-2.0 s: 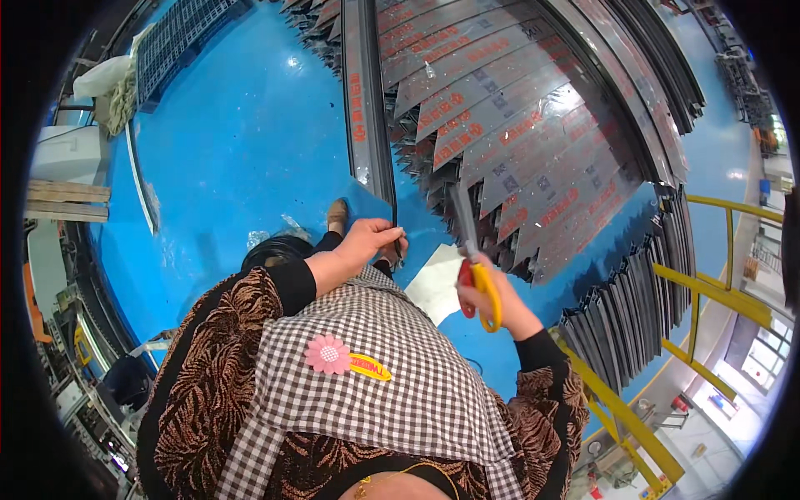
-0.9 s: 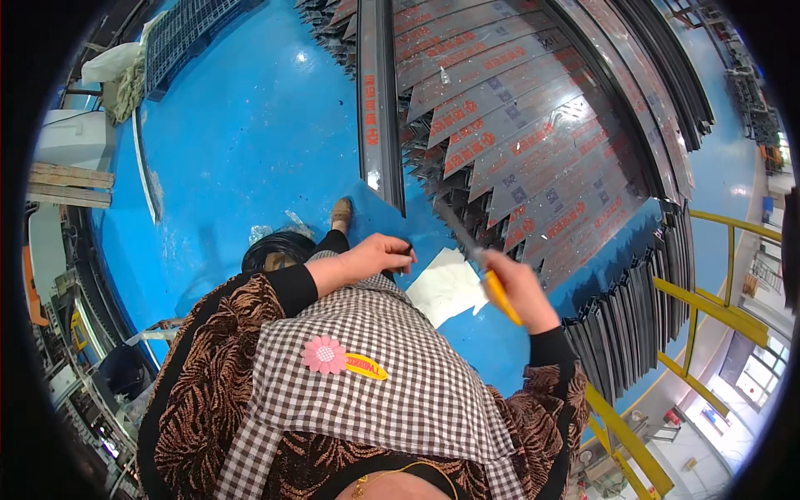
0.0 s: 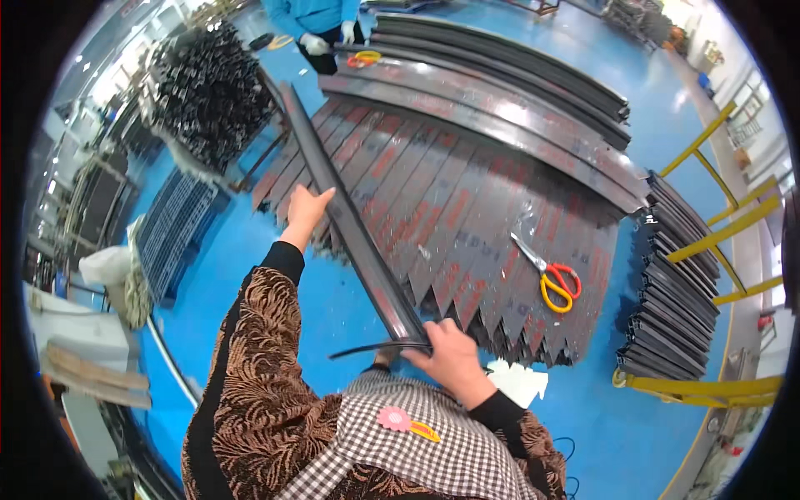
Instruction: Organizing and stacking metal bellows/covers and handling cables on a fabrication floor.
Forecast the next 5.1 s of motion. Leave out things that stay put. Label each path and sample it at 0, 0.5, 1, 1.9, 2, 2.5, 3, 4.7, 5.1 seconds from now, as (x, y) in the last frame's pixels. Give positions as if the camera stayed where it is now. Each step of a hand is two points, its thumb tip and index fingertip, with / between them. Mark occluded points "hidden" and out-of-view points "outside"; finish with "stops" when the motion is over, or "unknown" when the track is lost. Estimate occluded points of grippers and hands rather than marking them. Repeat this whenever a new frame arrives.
long dark grey metal profile: (338, 206) (374, 223) (666, 347) (724, 347) (718, 352) (690, 359) (680, 362) hidden hidden
black rubber sealing cord: (388, 346) (439, 371) (534, 468) (593, 489) (598, 483) (600, 463) (597, 453) (439, 384) (587, 475)
left hand: (322, 191)/(305, 194) (360, 223)/(361, 217) (669, 273)/(679, 219) (699, 339)/(706, 329) (690, 348)/(697, 341) (672, 366)/(678, 361) (650, 356)/(657, 351) unknown
right hand: (420, 351)/(430, 334) (451, 373)/(467, 349) (543, 471)/(555, 470) (596, 489)/(594, 491) (600, 487)/(599, 488) (606, 482)/(596, 481) (603, 475)/(595, 475) outside (591, 474)/(597, 473)

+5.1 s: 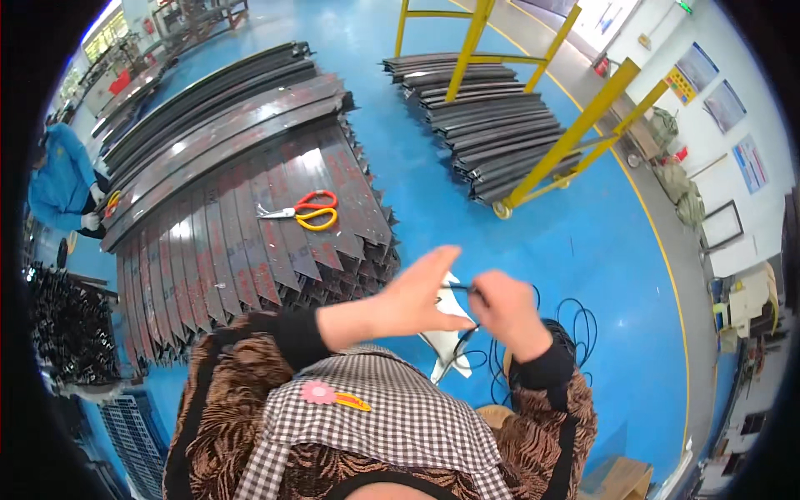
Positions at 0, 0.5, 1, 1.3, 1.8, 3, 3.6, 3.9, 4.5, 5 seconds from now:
long dark grey metal profile: (212, 152) (212, 152) (212, 152) (212, 152) (212, 152) (219, 163) (230, 203) (231, 186) (227, 234) (214, 264)
black rubber sealing cord: (465, 300) (445, 336) (433, 364) (395, 345) (434, 323) (417, 331) (406, 330) (396, 326) (429, 320) (438, 293)
left hand: (468, 312)/(463, 256) (225, 311)/(223, 326) (278, 356)/(275, 364) (393, 357)/(386, 354) (381, 335)/(371, 334) (223, 184)/(216, 164) (214, 202)/(217, 196) (227, 199)/(226, 187) (185, 248)/(183, 232) (254, 283)/(255, 268)
right hand: (478, 296)/(479, 290) (651, 313)/(653, 310) (576, 271)/(576, 257) (406, 357)/(399, 349) (505, 309)/(496, 290) (434, 343)/(428, 339) (423, 356)/(415, 356) (407, 345)/(397, 347) (451, 346)/(445, 347) (443, 319)/(442, 310)

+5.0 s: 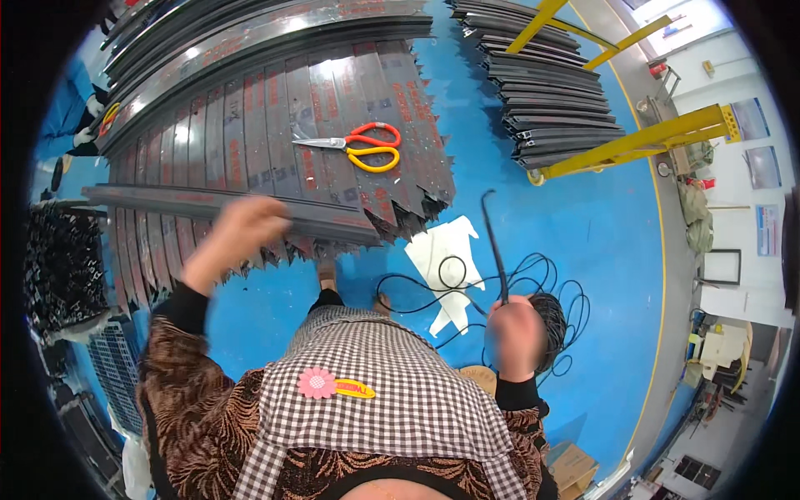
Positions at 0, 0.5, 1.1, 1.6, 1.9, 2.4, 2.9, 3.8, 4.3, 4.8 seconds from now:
long dark grey metal profile: (231, 209) (228, 216) (228, 216) (228, 216) (230, 209) (233, 208) (233, 208) (224, 214) (218, 217) (192, 218)
black rubber sealing cord: (502, 281) (438, 281) (404, 292) (411, 291) (433, 271) (408, 249) (404, 246) (389, 263) (403, 259) (394, 261)
left hand: (281, 232)/(282, 211) (449, 292)/(460, 296) (395, 301)/(406, 280) (353, 256)/(353, 245) (278, 220)/(262, 191) stops
right hand: (502, 310)/(503, 300) (467, 323)/(466, 301) (402, 309)/(405, 297) (416, 303)/(413, 297) (441, 274)/(441, 271) (416, 250)/(417, 249) (412, 250)/(411, 245) (395, 267)/(393, 263) (416, 265)/(415, 266) (409, 256)/(407, 260)

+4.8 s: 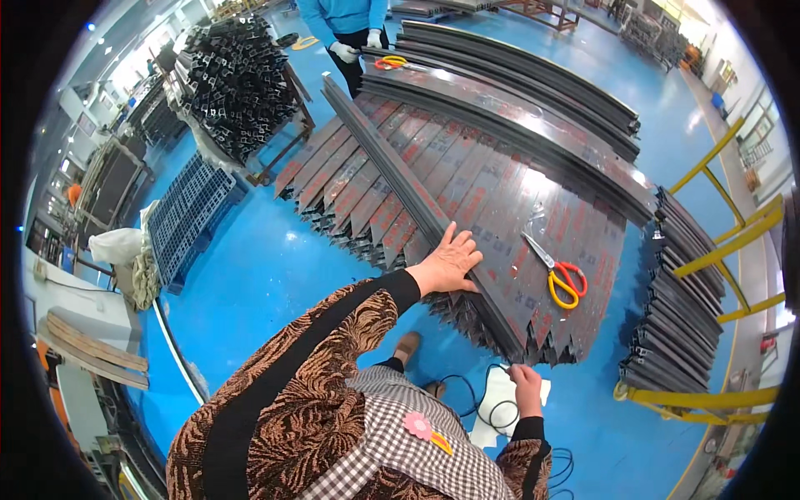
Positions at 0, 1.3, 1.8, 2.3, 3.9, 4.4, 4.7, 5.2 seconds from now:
long dark grey metal profile: (422, 206) (439, 239) (444, 241) (446, 239) (430, 232) (446, 242) (436, 233) (415, 209)
black rubber sealing cord: (505, 369) (503, 388) (495, 376) (494, 370) (507, 388) (497, 378) (503, 385) (501, 371)
left hand: (471, 284)/(474, 259) (453, 284)/(460, 259) (452, 280)/(462, 259) (457, 284)/(468, 260) (462, 290)/(467, 266) (457, 287)/(467, 262) (456, 288)/(461, 262) (465, 292)/(466, 268)
right hand: (518, 374)/(512, 376) (507, 395)/(505, 391) (497, 384)/(496, 381) (493, 375)/(494, 371) (507, 386)/(501, 388) (499, 383)/(495, 385) (508, 393)/(504, 397) (506, 382)/(499, 386)

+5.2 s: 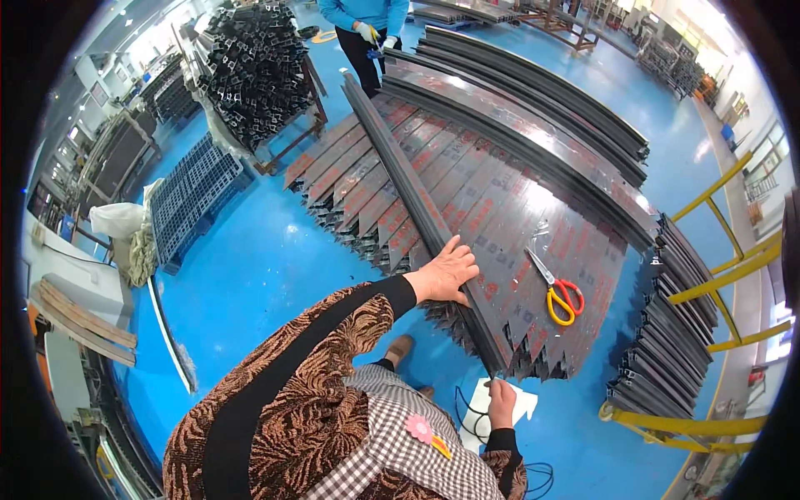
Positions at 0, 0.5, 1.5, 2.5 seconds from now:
long dark grey metal profile: (425, 215) (434, 232) (424, 215) (423, 207)

